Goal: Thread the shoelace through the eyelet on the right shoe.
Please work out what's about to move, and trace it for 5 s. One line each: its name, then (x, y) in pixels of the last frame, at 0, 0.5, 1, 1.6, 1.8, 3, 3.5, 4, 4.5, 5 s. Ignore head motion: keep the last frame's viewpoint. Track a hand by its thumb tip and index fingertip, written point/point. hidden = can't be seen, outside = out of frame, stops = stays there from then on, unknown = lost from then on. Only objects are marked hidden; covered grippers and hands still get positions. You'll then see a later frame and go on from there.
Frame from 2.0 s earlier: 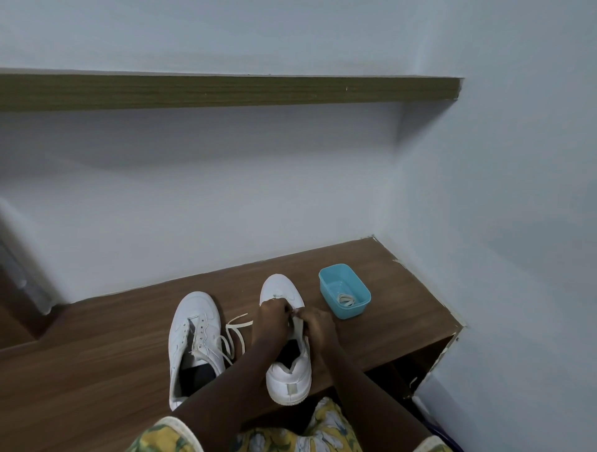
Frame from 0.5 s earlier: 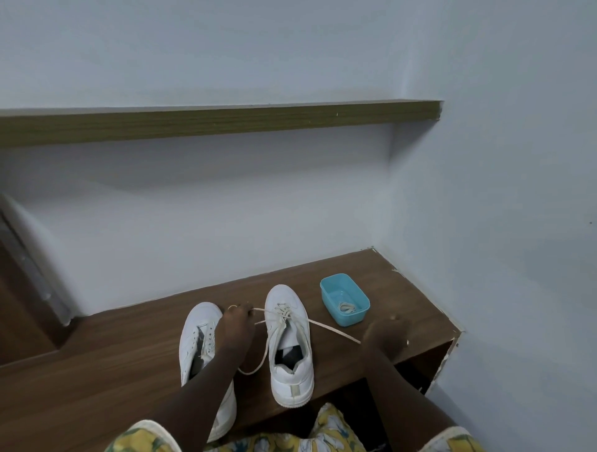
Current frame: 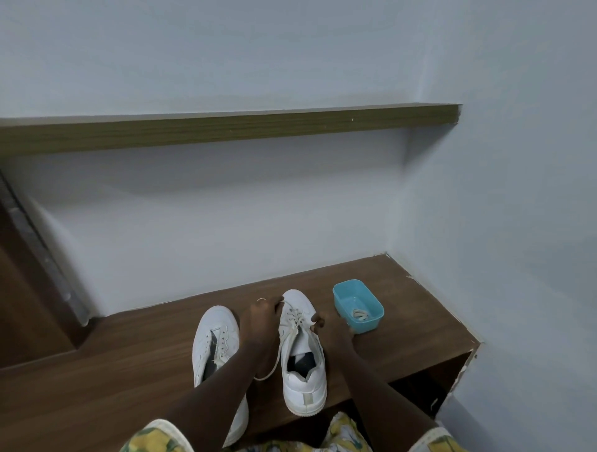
white shoelace: (291, 322) (296, 322) (296, 321) (298, 321) (299, 321) (294, 320) (295, 320) (295, 321) (289, 315) (274, 312)
left hand: (278, 298)/(281, 292) (274, 332)/(280, 321) (281, 314)/(289, 303) (274, 337)/(285, 324) (287, 338)/(290, 328) (272, 328)/(277, 338) (268, 328)/(271, 333) (269, 325)/(269, 334) (268, 297)/(259, 314) (270, 300)/(271, 320)
right hand: (315, 326)/(311, 320) (346, 333)/(347, 330) (333, 325)/(328, 333) (325, 324)/(312, 324) (331, 321)/(325, 320) (319, 326)/(311, 321) (321, 322)/(316, 319) (323, 327)/(319, 325) (295, 310)/(289, 302) (273, 301)/(269, 303)

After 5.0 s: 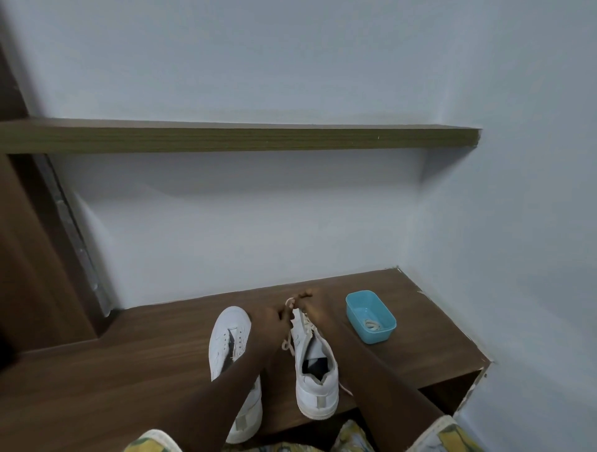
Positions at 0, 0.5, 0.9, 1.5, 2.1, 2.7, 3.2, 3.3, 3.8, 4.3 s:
white shoelace: (293, 315) (304, 311) (305, 315) (317, 323) (314, 323) (313, 323) (317, 328) (316, 327) (320, 332) (321, 334)
left hand: (290, 304)/(289, 323) (300, 308)/(305, 312) (288, 325)/(288, 333) (276, 340)/(281, 343) (304, 310)/(309, 314) (287, 318)/(289, 316) (313, 314)/(316, 318) (310, 322)/(312, 323) (314, 330)/(315, 332) (315, 330)/(313, 337)
right hand: (292, 305)/(289, 306) (304, 291)/(301, 296) (315, 292)/(309, 297) (349, 282)/(351, 284) (323, 286)/(325, 283) (334, 282)/(333, 280) (327, 306)/(323, 309) (325, 324)/(324, 320) (330, 336)/(328, 332) (331, 339)/(329, 333)

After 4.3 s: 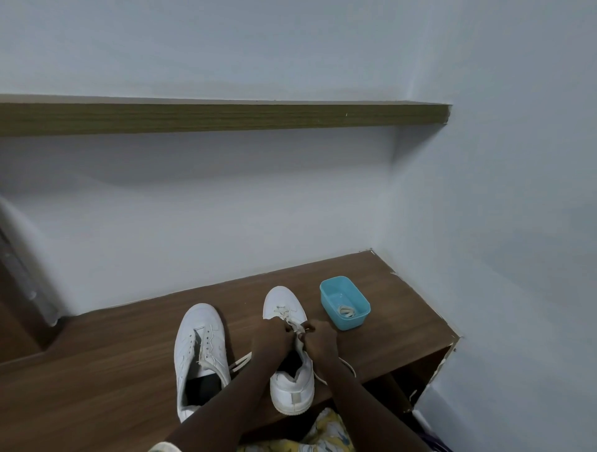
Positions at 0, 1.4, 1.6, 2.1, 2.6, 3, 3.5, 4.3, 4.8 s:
white shoelace: (295, 326) (303, 326) (303, 326) (304, 327) (315, 339) (290, 323) (319, 344) (313, 344) (296, 315)
left hand: (288, 323)/(287, 330) (260, 319)/(268, 316) (261, 314)/(270, 310) (265, 315)/(273, 311) (262, 318)/(276, 305) (269, 312)/(281, 302) (273, 321)/(281, 306) (283, 318)/(287, 314) (287, 308)/(291, 302)
right hand: (305, 331)/(303, 324) (374, 317)/(368, 319) (312, 323)/(316, 323) (334, 330)/(332, 338) (351, 328)/(356, 325) (304, 328)/(302, 327) (345, 334)/(345, 334) (309, 326)/(309, 343) (298, 307)/(304, 316)

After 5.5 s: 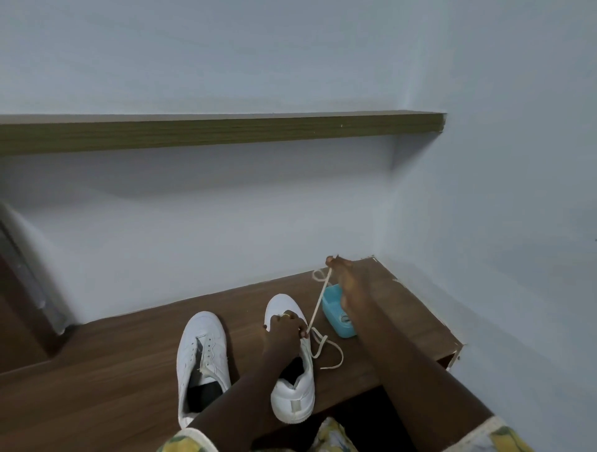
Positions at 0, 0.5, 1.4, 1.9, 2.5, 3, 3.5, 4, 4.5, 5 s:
white shoelace: (314, 317) (328, 336) (339, 293) (328, 328) (284, 338) (318, 347) (320, 349) (281, 339) (293, 333) (270, 340)
left hand: (291, 331)/(304, 335) (336, 293)/(337, 296) (322, 337)/(317, 336) (295, 342)/(279, 317) (279, 338)/(277, 355) (270, 347)/(279, 347) (266, 337)/(276, 351) (235, 341)/(240, 334) (261, 340)/(263, 342) (198, 346)/(200, 343)
right hand: (324, 258)/(325, 262) (327, 277)/(329, 280) (365, 214)/(363, 212) (349, 245)/(341, 242) (295, 340)/(290, 346) (286, 336)/(285, 337) (275, 349)/(279, 340) (296, 343)/(295, 334) (310, 307)/(300, 306) (312, 324)/(299, 315)

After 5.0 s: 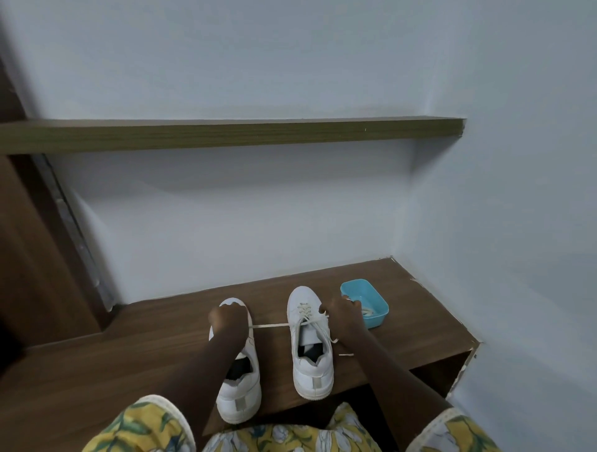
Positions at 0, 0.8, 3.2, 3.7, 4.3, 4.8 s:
white shoelace: (294, 323) (308, 315) (310, 316) (326, 275) (314, 228) (309, 227)
left hand: (231, 324)/(231, 322) (282, 322)/(285, 325) (281, 306)/(283, 303) (283, 214)/(295, 212) (306, 112)/(315, 112) (308, 107)/(310, 106)
right hand: (333, 311)/(320, 303) (324, 313)/(319, 303) (334, 297)/(330, 301) (332, 222)/(328, 225) (319, 111)/(313, 122) (322, 117)/(312, 122)

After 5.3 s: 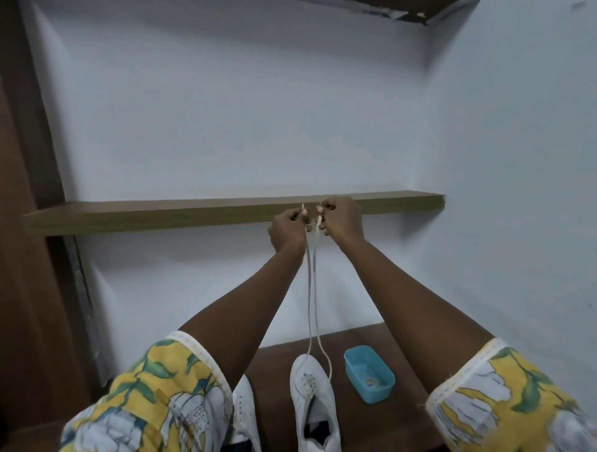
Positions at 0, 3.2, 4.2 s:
white shoelace: (312, 308) (315, 375) (306, 377)
left hand: (304, 212)/(310, 212) (312, 383)/(311, 392) (312, 383)/(300, 380)
right hand: (325, 209)/(318, 215) (329, 375)/(328, 373) (319, 385)/(314, 386)

